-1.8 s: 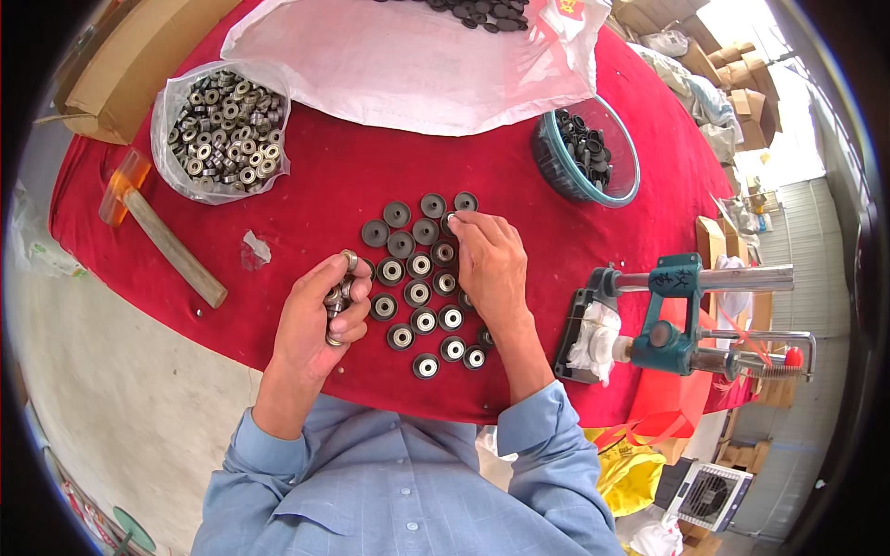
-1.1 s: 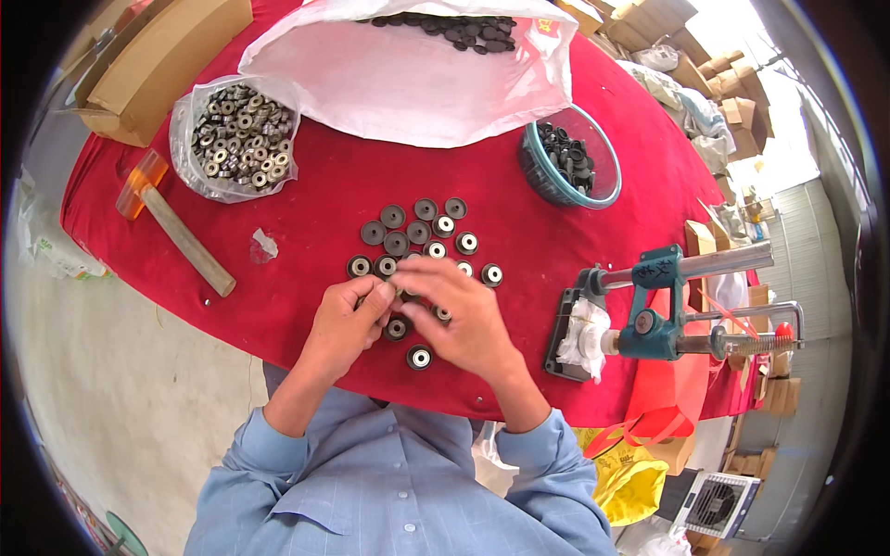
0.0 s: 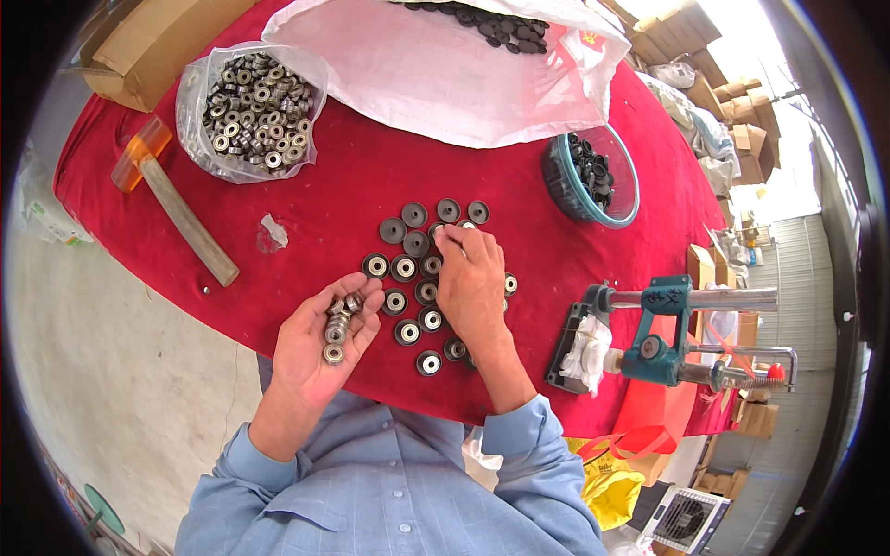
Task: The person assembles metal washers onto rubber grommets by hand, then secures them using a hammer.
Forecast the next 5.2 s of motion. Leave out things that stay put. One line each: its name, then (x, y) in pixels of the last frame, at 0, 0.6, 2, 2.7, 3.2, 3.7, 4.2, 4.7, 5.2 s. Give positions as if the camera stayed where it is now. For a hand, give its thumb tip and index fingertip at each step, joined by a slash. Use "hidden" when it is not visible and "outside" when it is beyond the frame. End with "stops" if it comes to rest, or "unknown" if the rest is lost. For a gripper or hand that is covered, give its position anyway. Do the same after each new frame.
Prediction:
silver metal washer: hidden (361, 309) (414, 244) stops
silver metal washer: hidden hidden hidden (386, 274) (386, 227) stops
silver metal washer: hidden hidden hidden hidden hidden hidden (358, 312) (423, 217) (417, 217)
left hand: (324, 289)/(358, 277) (333, 292)/(371, 276) (335, 286)/(378, 274) (335, 289)/(380, 279) (338, 294)/(383, 288) (331, 286)/(379, 283) (323, 278)/(377, 274) (329, 284)/(385, 285) (329, 283)/(382, 285)
right hand: (443, 254)/(439, 236) (374, 326)/(363, 298) (428, 271)/(416, 239) (398, 280)/(391, 264) (399, 236)/(392, 224) (407, 262)/(390, 227) (371, 323)/(358, 301) (430, 216)/(429, 207) (437, 238)/(423, 218)

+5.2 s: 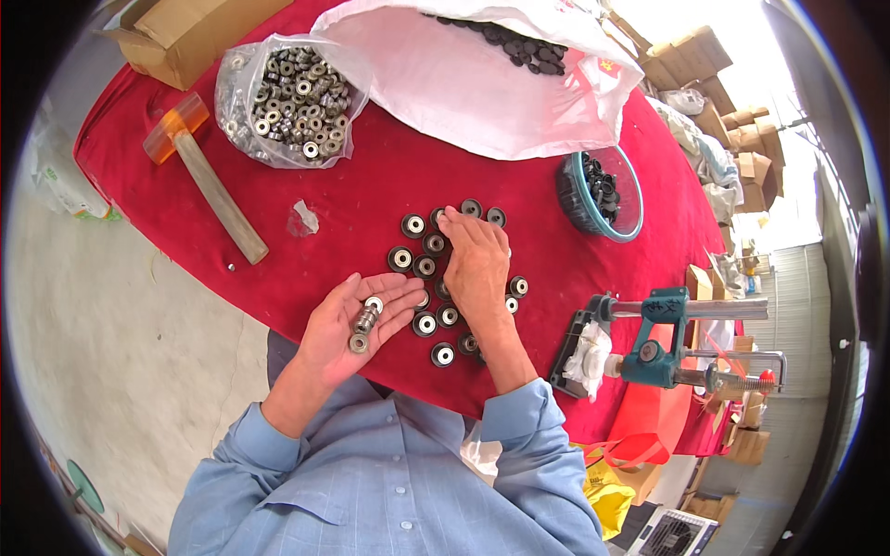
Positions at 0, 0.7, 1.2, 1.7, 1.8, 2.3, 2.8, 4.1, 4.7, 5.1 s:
handful of metal washers: (366, 324) (361, 325) (364, 325) (364, 327) (364, 326) (362, 313) (356, 300) (349, 342) (287, 111) hidden
silver metal washer: hidden (371, 306) (462, 231) (467, 211) stops
silver metal washer: hidden hidden hidden hidden hidden hidden (365, 333) (499, 212) stops
left hand: (354, 272)/(403, 278) (345, 264)/(400, 266) (348, 269)/(404, 272) (350, 273)/(406, 276) (350, 271)/(405, 274) (350, 260)/(401, 264) (342, 261)/(376, 261) (351, 289)/(355, 336) (266, 92)/(294, 92) (381, 249)/(369, 192)
right hand: (457, 239)/(445, 219) (387, 319)/(374, 293) (465, 235)/(463, 220) (476, 221)/(471, 205) (478, 225)/(470, 207) (486, 231)/(479, 206) (366, 343)/(368, 327) (512, 243)/(502, 216) (520, 286)/(525, 259) (509, 335)/(536, 312)

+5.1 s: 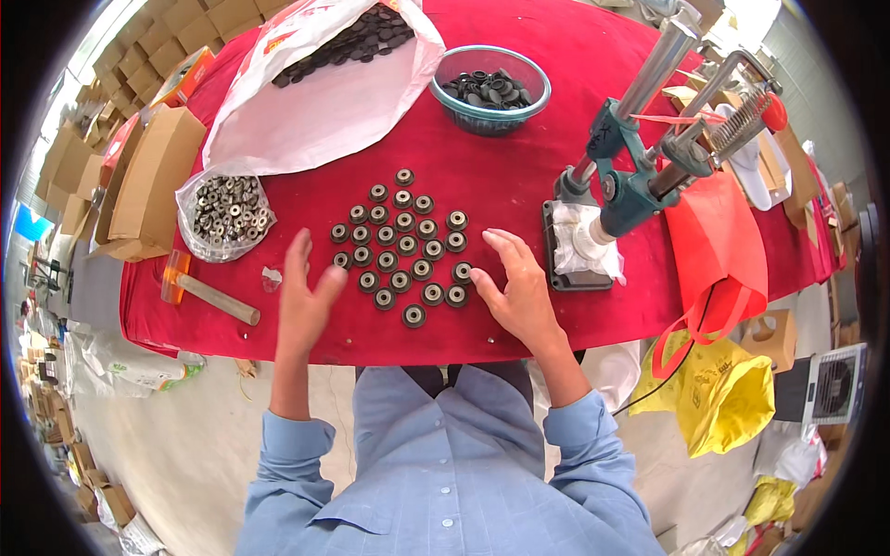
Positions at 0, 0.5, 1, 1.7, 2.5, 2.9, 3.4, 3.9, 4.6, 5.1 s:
orange mallet with wooden handle: (199, 289) (199, 289) (199, 289) (199, 289) (195, 305) (361, 266) (438, 156) (433, 168) (427, 181) (458, 187)
left hand: (321, 265)/(302, 234) (464, 113)/(459, 85) (468, 125)/(487, 83) (490, 103)/(492, 55) (205, 307)/(203, 305) (424, 333)/(388, 297) (426, 310)/(370, 249) (429, 315)/(373, 251) (432, 318)/(379, 253) unknown
right hand: (477, 270)/(488, 235) (492, 134)/(502, 108) (486, 122)/(495, 84) (495, 97)/(500, 75) (365, 136)/(361, 124) (379, 327)/(372, 290) (474, 195)/(466, 147) (470, 197)/(459, 159) (468, 218)/(457, 176) (495, 231)/(486, 185)

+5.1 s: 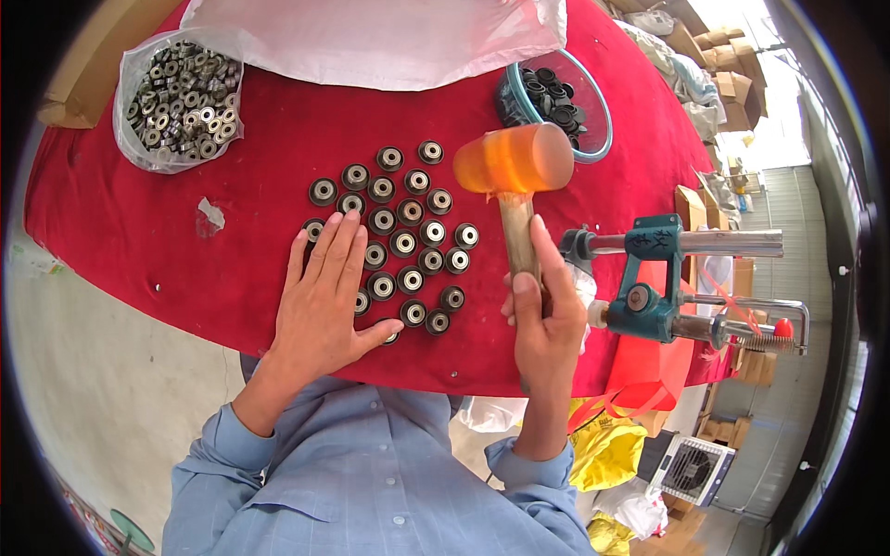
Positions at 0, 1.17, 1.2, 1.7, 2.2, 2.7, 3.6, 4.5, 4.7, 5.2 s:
orange mallet with wooden handle: (517, 222) (503, 293) (504, 292) (488, 249) (463, 213) (389, 196) (387, 229) (476, 275) (474, 303) (501, 329)
right hand: (516, 276)/(530, 223) (509, 342)/(517, 297) (511, 342)/(519, 297) (497, 307)/(507, 256) (476, 279)/(487, 220) (417, 250)/(410, 192) (419, 276)/(409, 222) (477, 333)/(486, 282) (485, 343)/(491, 301) (500, 376)/(515, 334)

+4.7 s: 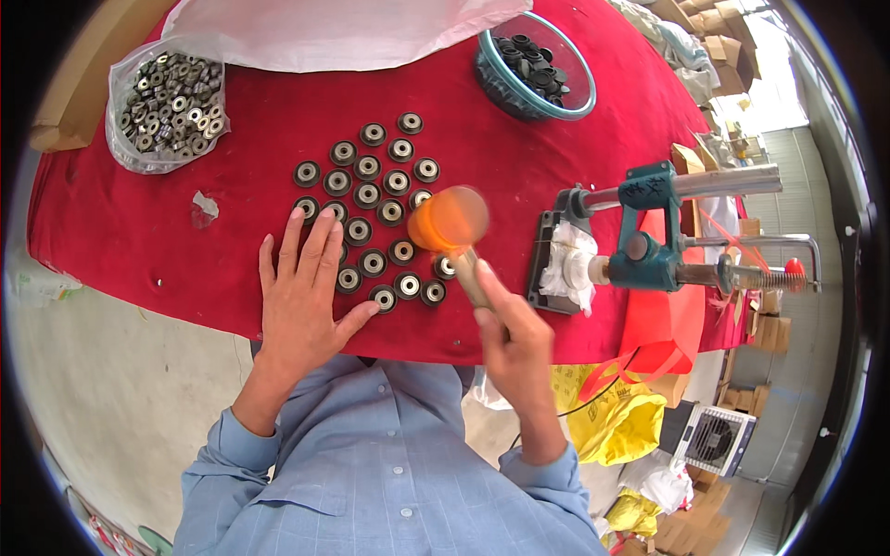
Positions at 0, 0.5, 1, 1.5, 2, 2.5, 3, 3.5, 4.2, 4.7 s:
orange mallet with wooden handle: (466, 264) (499, 293) (486, 329) (482, 311) (440, 345) (443, 304) (441, 291) (392, 277) (387, 200) (378, 189)
left hand: (370, 305)/(334, 227) (365, 305)/(330, 225) (368, 303)/(331, 223) (369, 306)/(332, 226) (330, 300)/(305, 228) (335, 298)/(309, 230) (338, 309)/(304, 231) (340, 301)/(298, 224) (342, 303)/(301, 226) (346, 308)/(296, 224)
right hand: (484, 308)/(485, 263) (505, 343)/(515, 298) (494, 376)/(501, 330) (483, 363)/(499, 312) (464, 385)/(454, 342) (460, 349)/(457, 301) (449, 343)/(456, 284) (424, 326)/(415, 273) (416, 249)/(407, 197) (403, 253)/(392, 187)

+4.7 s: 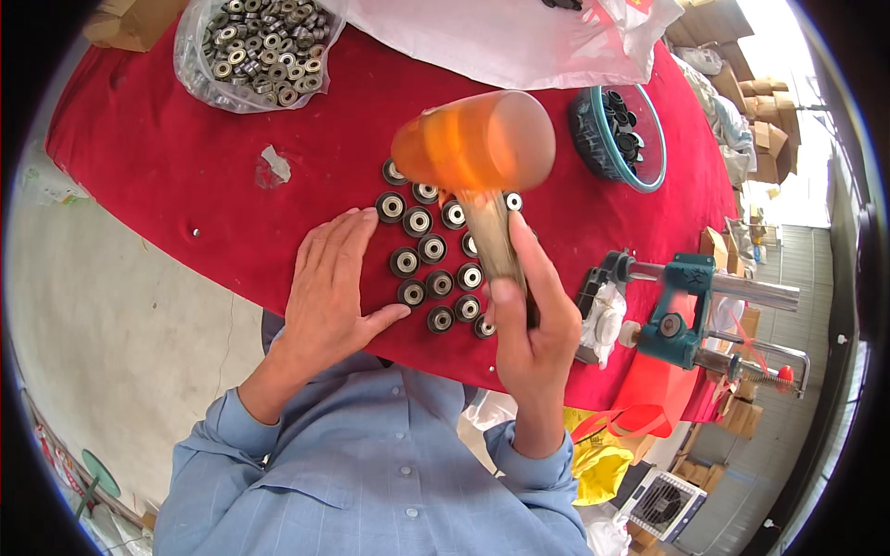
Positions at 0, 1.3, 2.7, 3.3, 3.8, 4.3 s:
orange mallet with wooden handle: (485, 215) (478, 255) (480, 327) (499, 352) (526, 271) (529, 242)
left hand: (394, 311)/(377, 216) (391, 305)/(362, 201) (392, 317)/(374, 206) unknown
right hand: (488, 283)/(502, 219) (491, 316)/(507, 261) (487, 376)/(500, 331) (503, 395)/(516, 354) (533, 329)/(548, 283) (537, 292)/(549, 250)

